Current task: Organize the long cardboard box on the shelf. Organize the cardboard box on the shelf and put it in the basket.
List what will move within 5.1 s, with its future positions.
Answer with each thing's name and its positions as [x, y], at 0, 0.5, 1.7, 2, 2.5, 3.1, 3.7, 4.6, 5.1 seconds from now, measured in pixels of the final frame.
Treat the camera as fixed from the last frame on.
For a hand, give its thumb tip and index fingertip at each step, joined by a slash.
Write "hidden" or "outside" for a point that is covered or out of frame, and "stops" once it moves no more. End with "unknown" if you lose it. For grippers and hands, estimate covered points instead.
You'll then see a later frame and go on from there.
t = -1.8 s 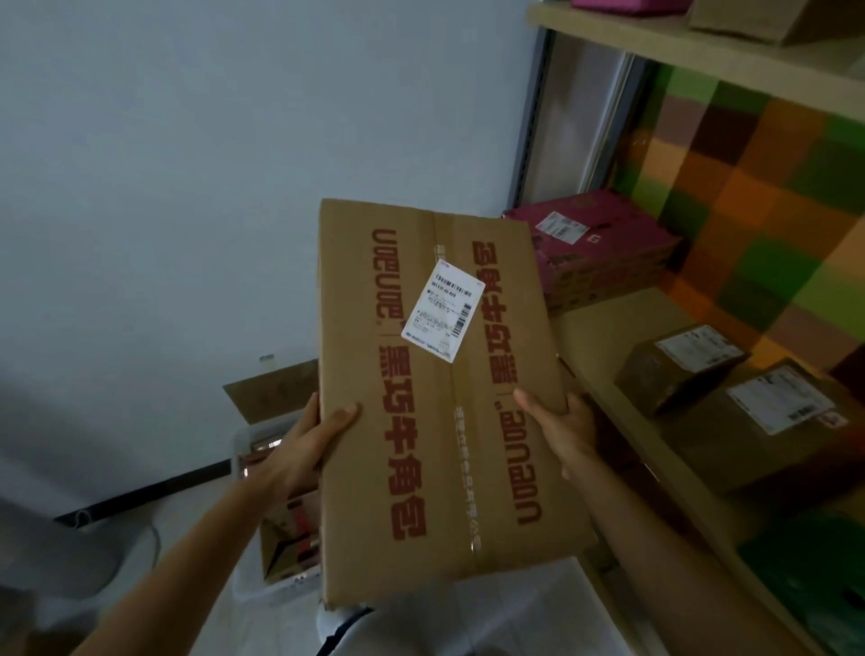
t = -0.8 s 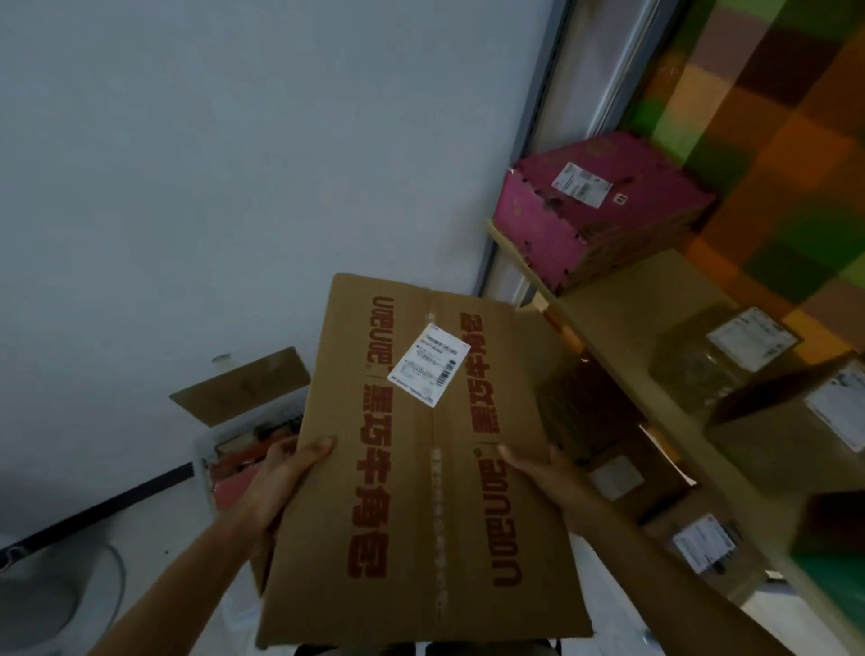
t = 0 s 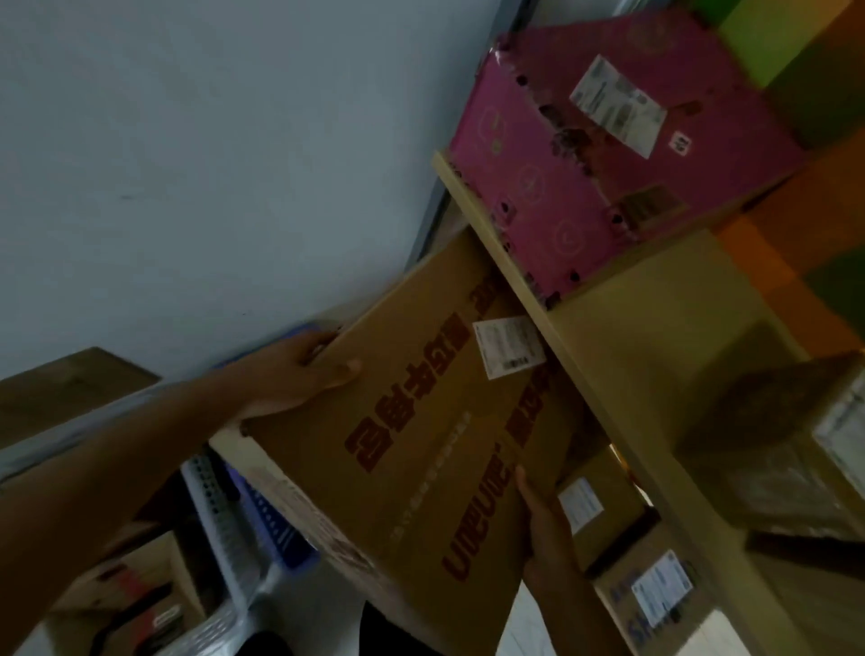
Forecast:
long cardboard box with red lettering: [422, 440] [453, 346] [465, 334] [460, 333] [486, 315] [496, 310] [487, 311] [489, 325] [489, 325]
taped cardboard box with green print and holes: [557, 415] [557, 415] [557, 415] [557, 415] [557, 415] [557, 415] [557, 415] [557, 415] [531, 425]
left hand: [368, 352]/[358, 330] [370, 302]/[353, 294] [381, 292]/[369, 281] [391, 321]/[382, 318] [424, 331]/[424, 328] [440, 335]/[444, 326] [408, 342]/[408, 342] [486, 478]/[485, 459] [502, 413]/[497, 402]
right hand: [512, 465]/[516, 465] [519, 356]/[524, 376] [465, 368]/[499, 379] [445, 367]/[464, 366] [439, 382]/[473, 352] [457, 378]/[482, 347] [439, 356]/[439, 352] [557, 549]/[539, 545] [558, 475]/[560, 472]

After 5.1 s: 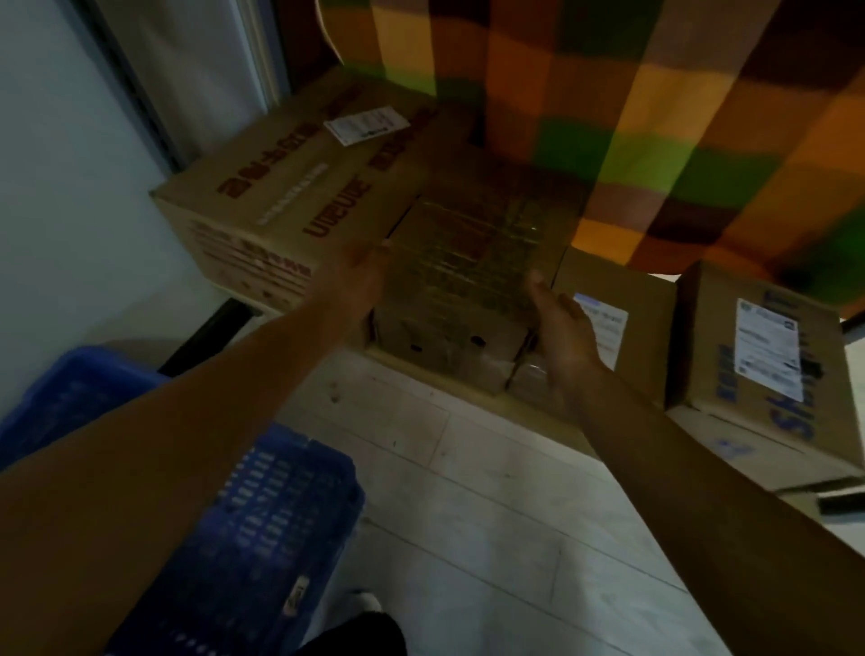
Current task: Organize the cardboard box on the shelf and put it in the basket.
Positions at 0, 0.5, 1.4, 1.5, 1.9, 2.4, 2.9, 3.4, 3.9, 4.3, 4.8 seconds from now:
taped cardboard box with green print and holes: [466, 271] [471, 280] [430, 411] [442, 469] hidden hidden hidden hidden hidden hidden hidden
left hand: [387, 241]/[381, 245] [410, 248]/[401, 252] [303, 144]/[339, 229] [231, 111]/[312, 270] unknown
right hand: [530, 274]/[538, 289] [513, 293]/[526, 295] [619, 319]/[583, 349] [637, 404]/[593, 405] unknown

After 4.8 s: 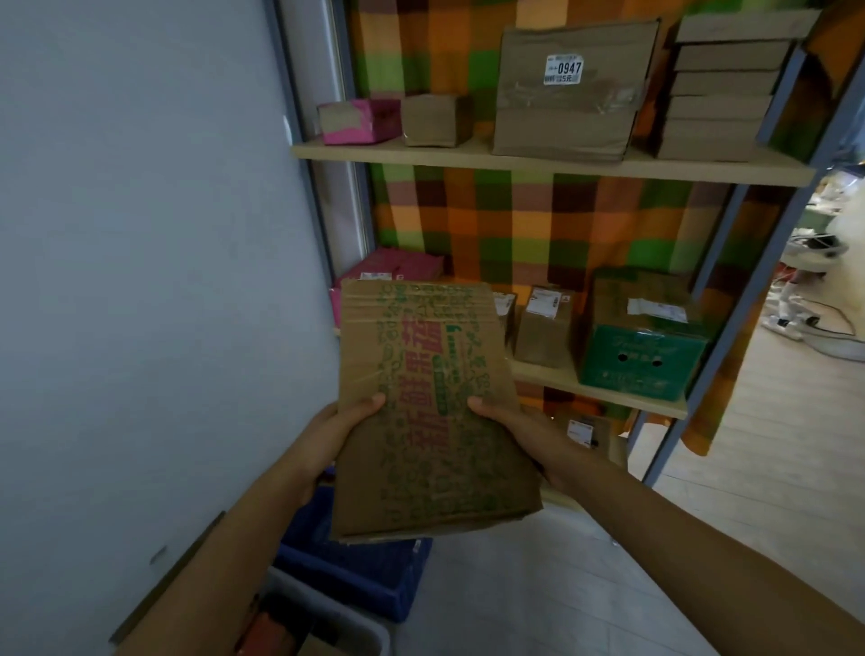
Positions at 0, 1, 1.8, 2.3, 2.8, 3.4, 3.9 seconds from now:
taped cardboard box with green print and holes: [428, 408] [416, 404] [416, 401] [419, 385] [425, 424] [427, 371] [394, 372]
left hand: [385, 392]/[391, 399] [376, 410]/[353, 378] [294, 330]/[347, 339] [386, 389]/[348, 345] [397, 400]/[363, 363] [305, 351]/[354, 350] [356, 387]/[334, 364]
right hand: [468, 402]/[465, 403] [459, 397]/[471, 360] [498, 328]/[480, 349] [453, 397]/[471, 364] [484, 362]/[467, 367] [520, 334]/[482, 359] [519, 347]/[505, 344]

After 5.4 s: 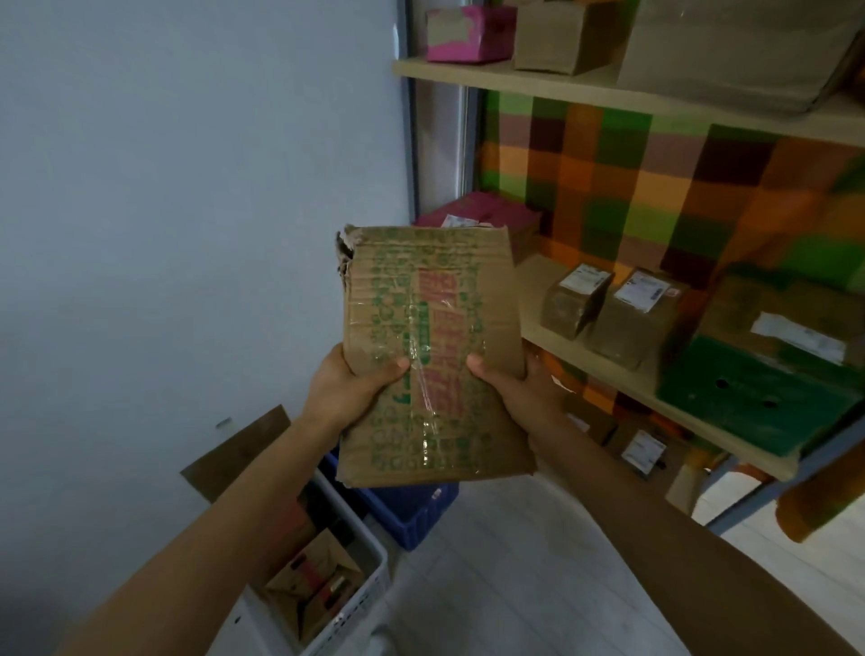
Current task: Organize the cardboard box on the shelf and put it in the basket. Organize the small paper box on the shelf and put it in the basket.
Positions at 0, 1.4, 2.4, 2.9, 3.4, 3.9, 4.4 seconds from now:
taped cardboard box with green print and holes: [432, 356] [380, 308] [385, 418] [380, 445] [370, 443] [374, 455] [374, 455]
left hand: [409, 355]/[383, 342] [361, 315]/[324, 300] [378, 444]/[361, 443] [377, 453]/[369, 459] [387, 461]/[372, 460] [399, 406]/[402, 417] [490, 404]/[490, 412]
right hand: [463, 354]/[484, 339] [406, 305]/[415, 297] [406, 409]/[406, 407] [397, 428]/[396, 428] [380, 437]/[386, 433] [433, 397]/[427, 415] [535, 426]/[540, 435]

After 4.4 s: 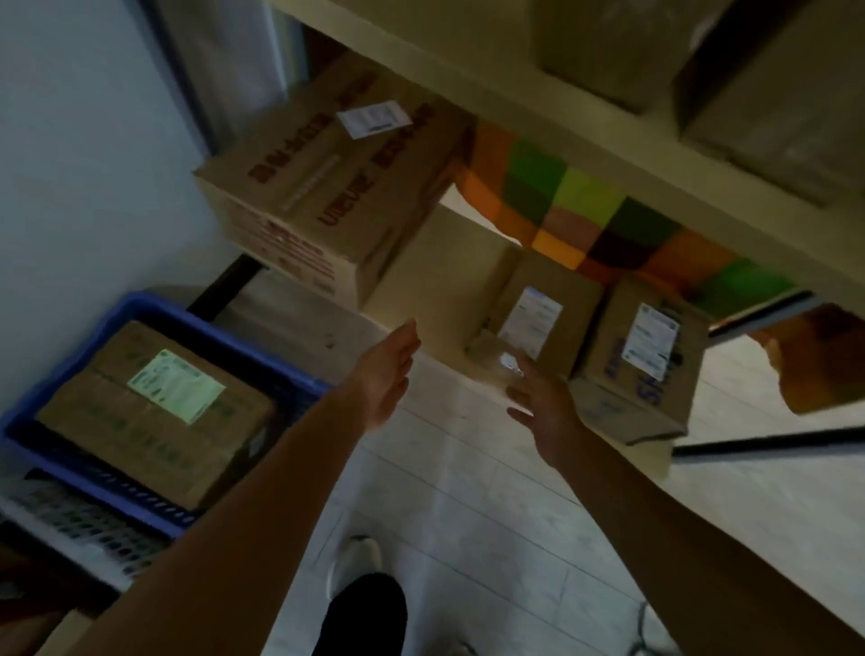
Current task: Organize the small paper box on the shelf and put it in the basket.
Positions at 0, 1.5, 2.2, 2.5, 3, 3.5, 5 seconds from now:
small brown paper box labeled 0104: [535, 325] [445, 403] outside hidden hidden hidden hidden
left hand: [406, 324]/[405, 332] [450, 489]/[412, 421] unknown
right hand: [507, 355]/[509, 361] [537, 449]/[566, 410] unknown

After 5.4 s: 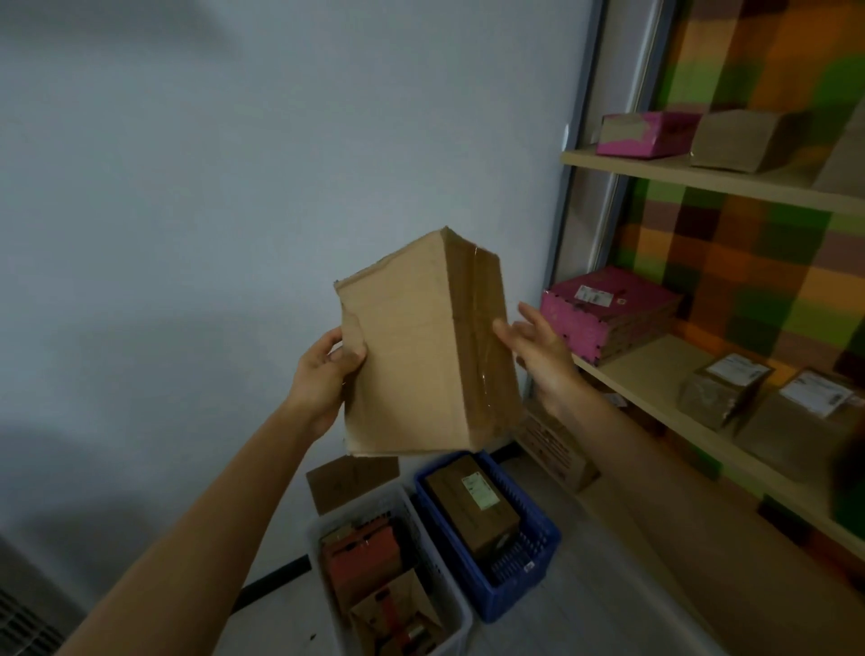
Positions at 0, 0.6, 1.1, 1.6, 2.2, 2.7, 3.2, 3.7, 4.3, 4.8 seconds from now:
small brown paper box labeled 0104: [426, 345] [436, 349] [452, 359] [438, 373] [444, 379] [433, 361] [474, 379] [489, 378] [525, 413] [532, 425]
left hand: [365, 345]/[359, 330] [413, 361]/[402, 359] [394, 347]/[403, 349] [382, 384]/[389, 383] [449, 377]/[425, 365] [402, 373]/[413, 377] [416, 365]/[413, 366] [434, 392]/[424, 376] [442, 408]/[449, 392] [552, 425]/[458, 411]
right hand: [491, 315]/[498, 306] [496, 321]/[496, 321] [473, 374]/[474, 364] [470, 366]/[471, 370] [445, 370]/[462, 367] [501, 345]/[494, 359] [501, 367]/[508, 366] [551, 385]/[531, 381] [564, 380]/[550, 370] [540, 432]/[532, 384]

